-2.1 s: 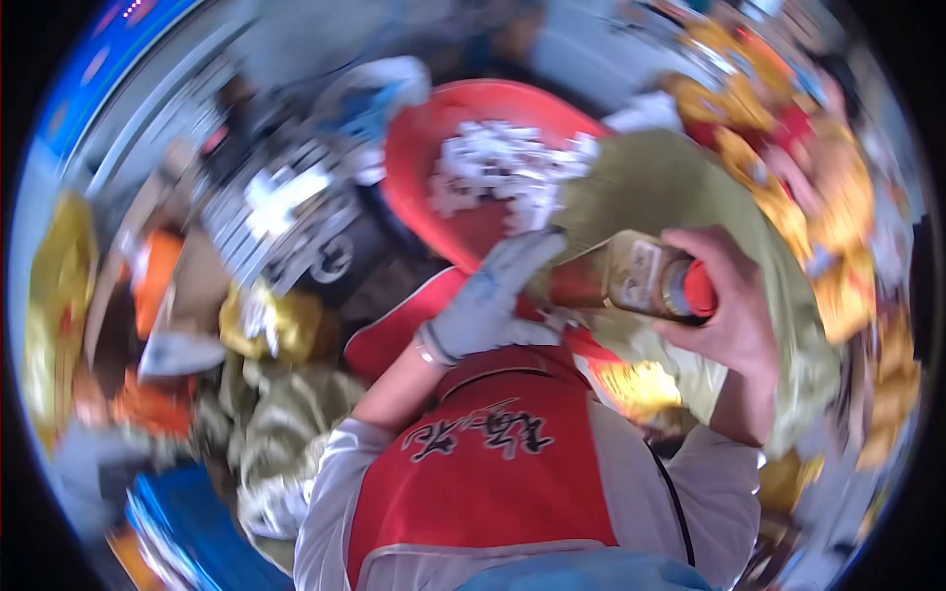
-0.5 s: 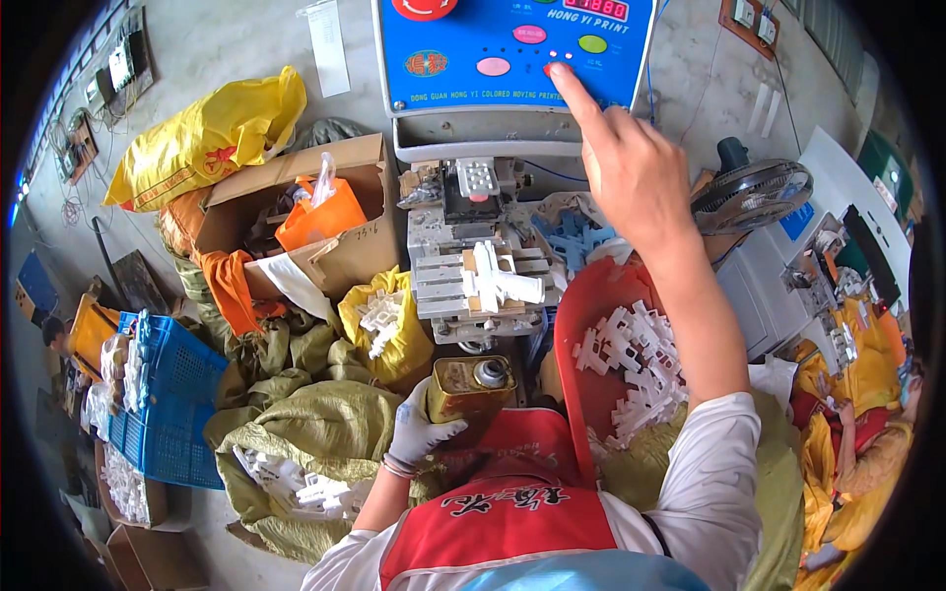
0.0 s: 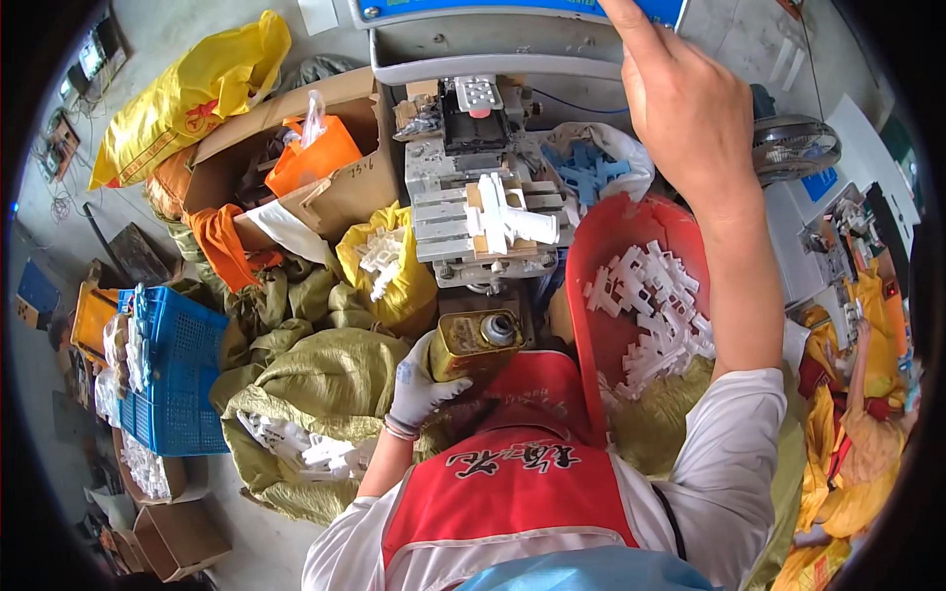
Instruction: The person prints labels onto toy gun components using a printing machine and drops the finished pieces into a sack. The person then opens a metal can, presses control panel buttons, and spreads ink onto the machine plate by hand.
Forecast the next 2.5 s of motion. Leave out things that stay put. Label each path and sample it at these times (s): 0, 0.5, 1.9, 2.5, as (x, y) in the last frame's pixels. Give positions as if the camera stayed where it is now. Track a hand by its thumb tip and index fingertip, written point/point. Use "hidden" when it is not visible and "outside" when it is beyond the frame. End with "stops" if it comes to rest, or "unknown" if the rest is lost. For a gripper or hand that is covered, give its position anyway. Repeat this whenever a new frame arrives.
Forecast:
gold rectangular metal can: (476, 347) (496, 338) (601, 249) (624, 214)
left hand: (474, 381)/(451, 333) (497, 377)/(468, 324) (605, 294)/(594, 229) (623, 238)/(614, 195)
right hand: (644, 50)/outside (679, 131)/(666, 87) (616, 305)/(615, 265) (654, 270)/(658, 225)

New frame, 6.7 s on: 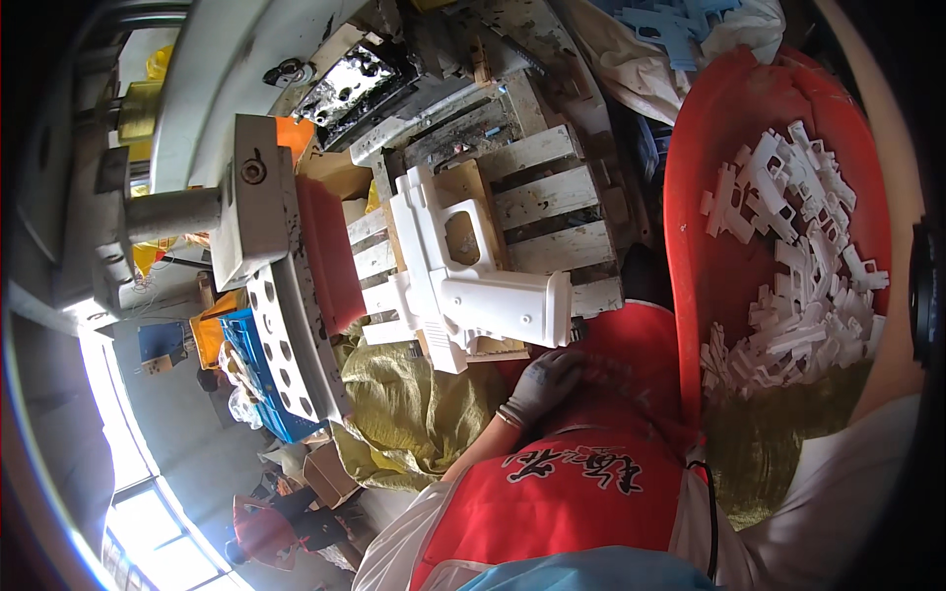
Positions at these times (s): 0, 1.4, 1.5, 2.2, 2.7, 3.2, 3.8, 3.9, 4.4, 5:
gold rectangular metal can: hidden (450, 420) (436, 413) (477, 406) (506, 399) (526, 401) (544, 414) (544, 413) (557, 418) (612, 502)
red can cap: hidden hidden hidden hidden hidden (597, 436) (545, 450) (543, 458) (577, 445) (613, 494)
left hand: (577, 373)/(580, 355) (472, 466)/(432, 409) (459, 457)/(418, 403) (487, 455)/(451, 392) (509, 447)/(468, 382) (523, 445)/(483, 381) (542, 445)/(506, 391) (543, 444)/(509, 391) (553, 447)/(529, 399) (579, 492)/(596, 436)

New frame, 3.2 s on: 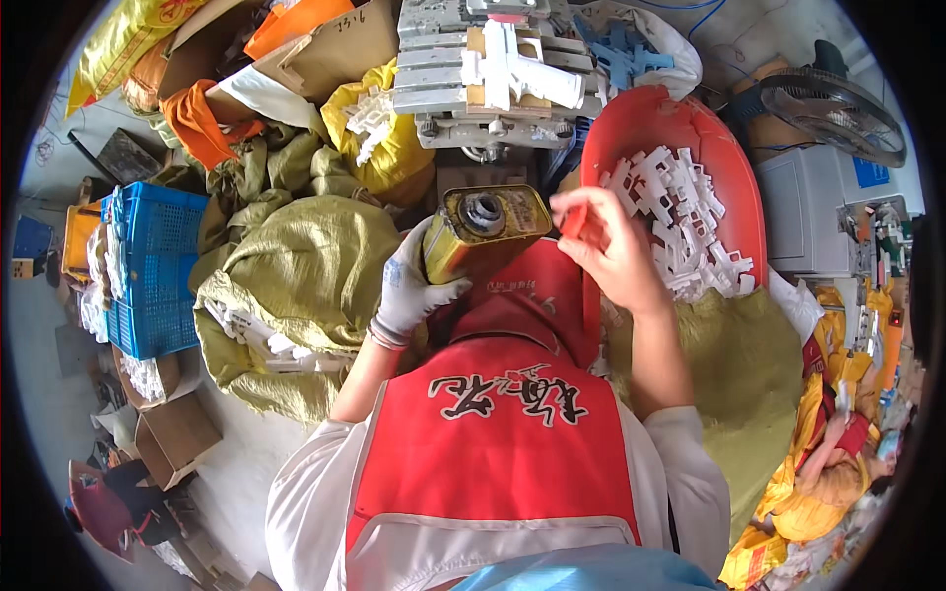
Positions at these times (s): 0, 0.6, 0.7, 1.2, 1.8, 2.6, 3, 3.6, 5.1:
gold rectangular metal can: (483, 232) (491, 257) (492, 257) (493, 278) (578, 321) (565, 576) (540, 566) hidden hidden
red can cap: (573, 220) (532, 230) (533, 231) (539, 260) (581, 303) outside (543, 583) hidden hidden
left hand: (473, 281)/(438, 217) (481, 298)/(456, 234) (482, 297)/(458, 234) (483, 317)/(469, 256) (524, 346)/(548, 266) (560, 295)/(571, 289) (535, 294)/(542, 289) (502, 277)/(504, 284) (488, 273)/(490, 273)
right hand: (566, 239)/(572, 194) (546, 247)/(509, 200) (545, 246)/(510, 203) (533, 280)/(538, 249) (593, 381)/(642, 327) (563, 583)/outside (537, 558)/(529, 582) (681, 490)/(683, 488) (485, 298)/(487, 293)

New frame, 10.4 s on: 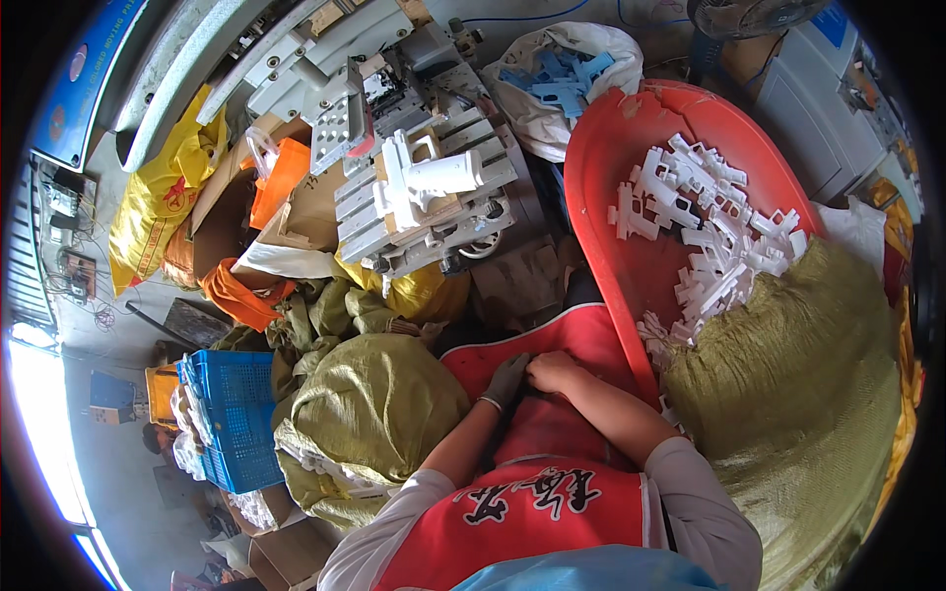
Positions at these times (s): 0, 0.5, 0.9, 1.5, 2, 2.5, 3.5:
left hand: (525, 354)/(537, 356) (526, 353)/(538, 356) (527, 354)/(538, 356) (496, 327)/(493, 313) (283, 248)/(274, 212) (128, 275)/(104, 242) (85, 234)/(60, 199)
right hand: (530, 377)/(535, 375) (530, 378)/(535, 375) (530, 378)/(535, 376) (529, 373)/(530, 367) (542, 289)/(536, 292) (483, 62)/(482, 65) (448, 79)/(450, 86)

